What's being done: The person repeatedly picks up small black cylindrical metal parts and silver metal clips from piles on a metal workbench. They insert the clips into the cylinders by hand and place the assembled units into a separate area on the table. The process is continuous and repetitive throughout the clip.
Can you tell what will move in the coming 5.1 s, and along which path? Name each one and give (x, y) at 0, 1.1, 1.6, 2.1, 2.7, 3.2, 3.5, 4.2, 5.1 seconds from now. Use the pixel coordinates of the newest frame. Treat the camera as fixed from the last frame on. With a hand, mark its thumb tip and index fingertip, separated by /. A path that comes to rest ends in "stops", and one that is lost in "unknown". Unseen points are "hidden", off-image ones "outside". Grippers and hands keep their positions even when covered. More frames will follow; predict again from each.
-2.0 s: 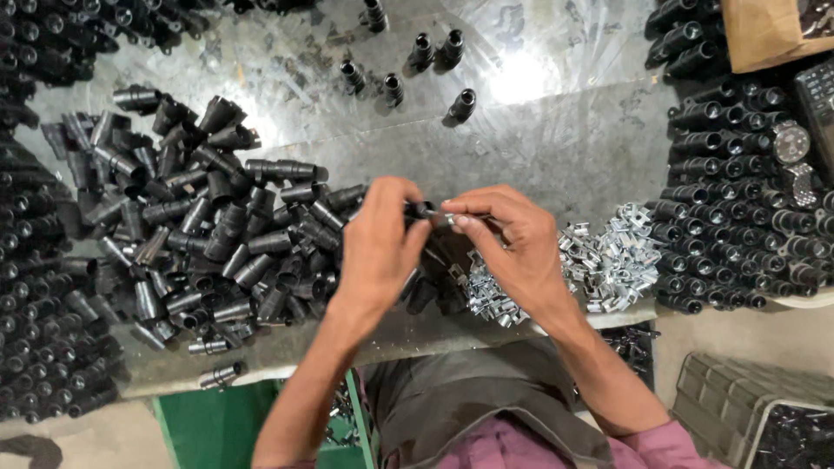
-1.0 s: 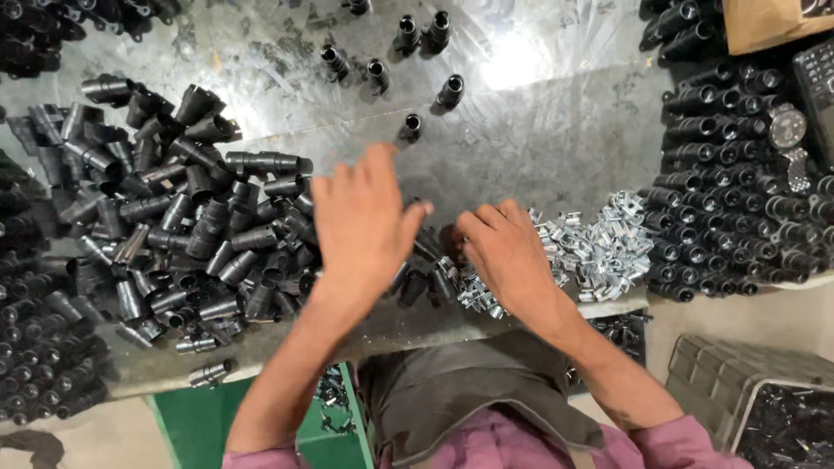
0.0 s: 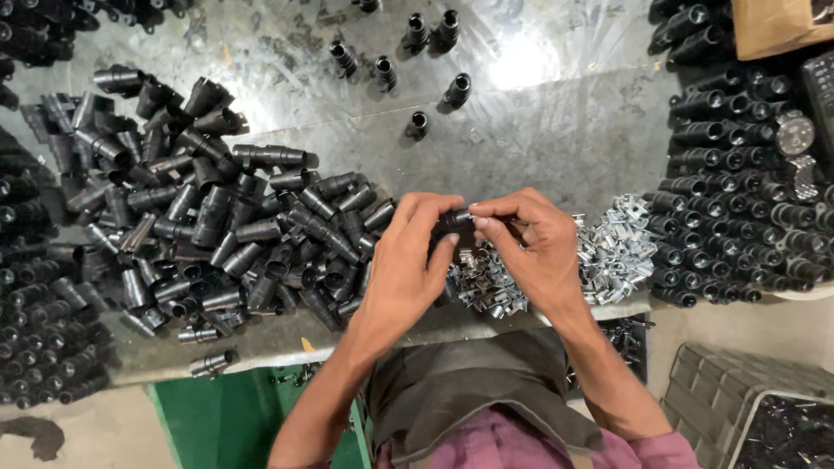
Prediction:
black cylindrical part: (452, 221) (369, 123) stops
black cylindrical part: hidden hidden (389, 221) (442, 234) (451, 244) (460, 246) (444, 175) stops
black cylindrical part: hidden hidden hidden hidden hidden hidden hidden (439, 230) (382, 166)
left hand: (448, 240)/(452, 203) (371, 137)/(351, 98) (400, 219)/(399, 203) (444, 243)/(440, 207) (450, 260)/(467, 228) (460, 267)/(474, 235) (454, 187)/(460, 153) (423, 241)/(427, 205) (402, 174)/(384, 144)
right hand: (483, 222)/(478, 210) (473, 237)/(481, 224) (469, 230)/(457, 224) (484, 234)/(469, 214) (481, 256)/(470, 239) (491, 256)/(481, 239) (524, 224)/(522, 206) (485, 233)/(478, 220) (475, 231)/(484, 218)

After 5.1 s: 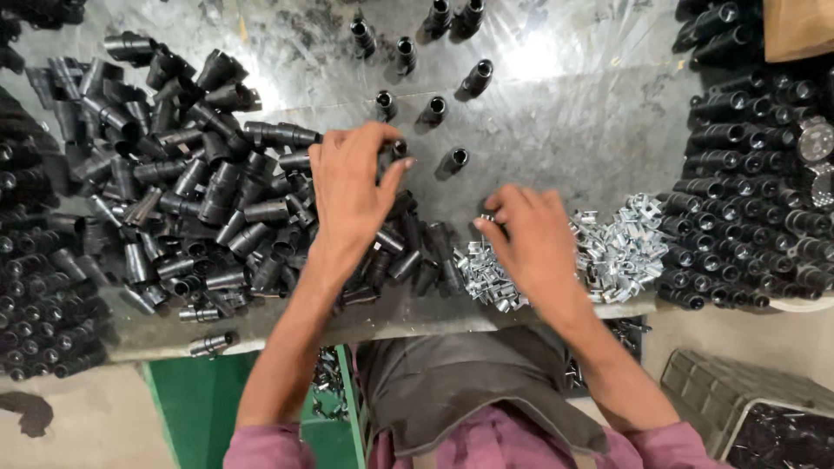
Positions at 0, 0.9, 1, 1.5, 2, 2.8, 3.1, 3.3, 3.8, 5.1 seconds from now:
black cylindrical part: hidden (437, 242) (433, 246) (360, 174) (362, 98) stops
black cylindrical part: (301, 135) (301, 135) (301, 135) (301, 135) (311, 134) (435, 225) (423, 247) (427, 264) (285, 89) (285, 89)
black cylindrical part: hidden hidden hidden hidden hidden (387, 177) (387, 177) (387, 177) (387, 177) (336, 193)
silver metal clip: hidden hidden (508, 196) (508, 196) (522, 192) (446, 217) (436, 244) (429, 259) hidden hidden
left hand: (415, 160)/(398, 128) (437, 254)/(436, 223) (437, 257)/(438, 225) (380, 177)/(373, 152) (311, 144)/(316, 112) (422, 234)/(433, 202) (435, 259)/(433, 224) (425, 275)/(420, 249) (369, 172)/(329, 142) (370, 194)/(356, 167)
right hand: (484, 224)/(493, 211) (463, 240)/(459, 228) (458, 256)/(451, 240) (500, 209)/(502, 188) (520, 197)/(512, 182) (459, 224)/(448, 210) (452, 249)/(443, 233) (469, 256)/(458, 237) (487, 199)/(482, 183) (496, 248)/(505, 222)

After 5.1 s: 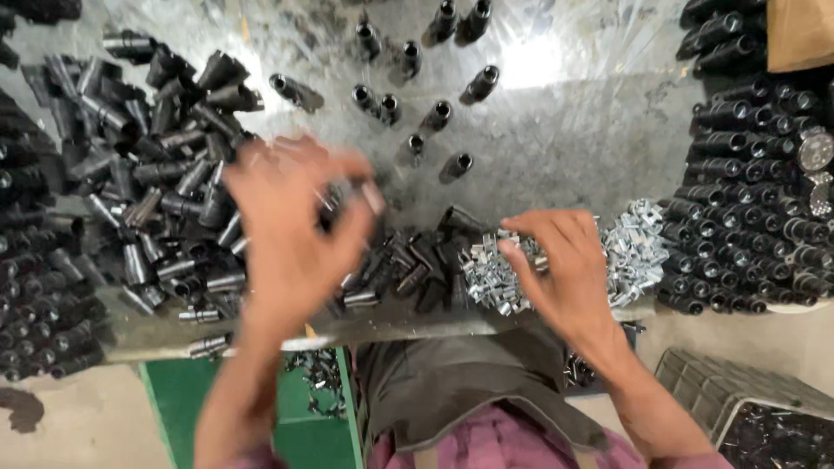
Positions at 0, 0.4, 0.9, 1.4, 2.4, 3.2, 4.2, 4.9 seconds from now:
black cylindrical part: (339, 195) (268, 14) stops
black cylindrical part: hidden hidden (445, 221) (445, 234) (369, 153) stops
black cylindrical part: (296, 148) (296, 148) (296, 148) (296, 148) (298, 147) (426, 237) (300, 33) (300, 33)
black cylindrical part: hidden hidden hidden hidden hidden hidden (383, 216) (432, 245)
left hand: (374, 196)/(360, 170) (367, 146)/(380, 127) (439, 232)/(450, 209) (448, 250)/(448, 220) (303, 152)/(310, 125) (422, 244)/(418, 213) (394, 228)/(380, 199) (441, 252)/(432, 227)
right hand: (498, 251)/(507, 225) (483, 234)/(485, 221) (482, 228)/(479, 207) (475, 238)/(480, 213) (485, 224)/(482, 209) (453, 240)/(443, 224) (490, 227)/(493, 209) (508, 211)/(507, 196)

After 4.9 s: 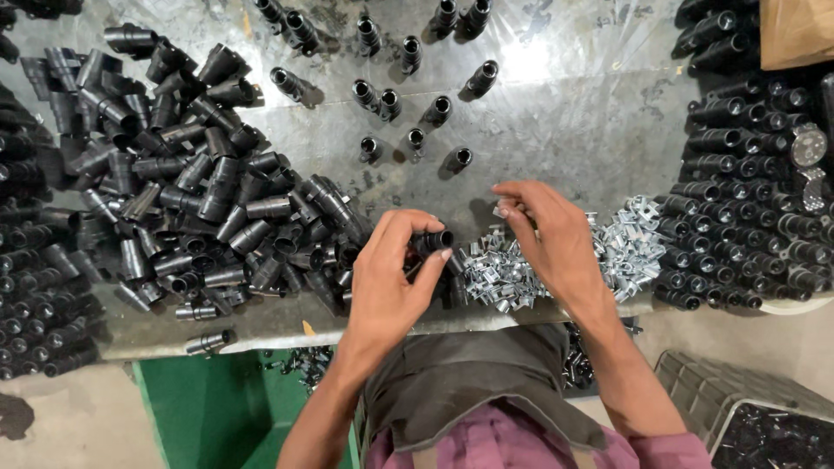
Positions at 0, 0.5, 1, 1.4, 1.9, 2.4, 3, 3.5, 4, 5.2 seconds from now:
black cylindrical part: (431, 241) (447, 237) (417, 191) stops
black cylindrical part: hidden hidden hidden (460, 245) (452, 254) (473, 260) (482, 115) stops
black cylindrical part: hidden hidden hidden hidden hidden hidden hidden (447, 247) (326, 151) (323, 115)
silver metal clip: (502, 208) (464, 235) hidden hidden hidden hidden hidden hidden hidden hidden
left hand: (440, 249)/(431, 223) (451, 249)/(449, 221) (424, 227)/(432, 194) (445, 259)/(466, 232) (458, 270)/(473, 240) (475, 276)/(485, 246) (413, 254)/(437, 231) (449, 259)/(445, 231) (337, 165)/(315, 146) (367, 248)/(364, 216)
right hand: (506, 209)/(505, 194) (474, 241)/(467, 225) (497, 228)/(492, 213) (490, 245)/(482, 230) (482, 267)/(470, 245) (509, 280)/(499, 248) (464, 239)/(466, 217) (480, 251)/(471, 235) (490, 241)/(488, 222) (459, 232)/(458, 211)

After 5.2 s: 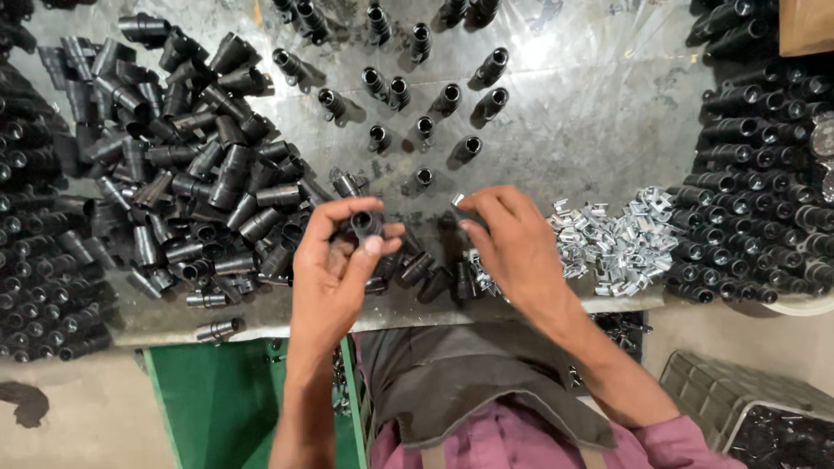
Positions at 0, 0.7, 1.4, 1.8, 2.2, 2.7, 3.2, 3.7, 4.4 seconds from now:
black cylindrical part: (365, 225) (421, 237) (380, 263) outside outside hidden hidden hidden hidden
black cylindrical part: hidden hidden hidden hidden (332, 198) (452, 243) (433, 276) (325, 149) (415, 253)
silver metal clip: (459, 201) (451, 238) hidden hidden hidden hidden hidden hidden hidden
left hand: (375, 239)/(372, 207) (423, 249)/(423, 214) (396, 261)/(384, 238) unknown
right hand: (467, 224)/(466, 204) (459, 239)/(451, 226) (474, 266)/(474, 240) (491, 226)/(496, 214) (511, 215)/(508, 201) (477, 237)/(471, 219) (455, 284)/(442, 266) (540, 215)/(532, 196) (453, 255)/(448, 245)

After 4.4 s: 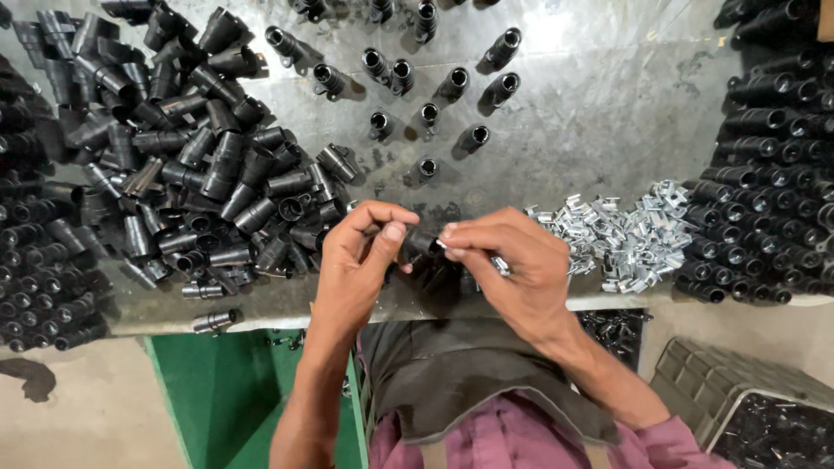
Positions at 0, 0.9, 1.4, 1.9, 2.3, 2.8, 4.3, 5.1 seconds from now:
black cylindrical part: (417, 244) (510, 146) stops
black cylindrical part: (339, 163) (338, 163) (321, 260) (378, 242) (335, 193) (338, 119) stops
black cylindrical part: hidden hidden hidden hidden hidden (356, 186) (365, 160) (365, 160)
black cylindrical part: hidden hidden hidden hidden hidden hidden (412, 218) (452, 183)
left hand: (400, 225)/(412, 222) (344, 174)/(343, 149) (320, 263)/(322, 235) (386, 251)/(377, 217) (364, 197)/(344, 173) (364, 196)/(350, 175) (409, 242)/(428, 219) (472, 182)/(475, 166)
right hand: (457, 247)/(452, 236) (494, 206)/(499, 180) (358, 216)/(344, 196) (405, 244)/(392, 227) (508, 218)/(520, 193) (497, 221)/(488, 200) (522, 214)/(521, 199) (525, 226)/(532, 215)

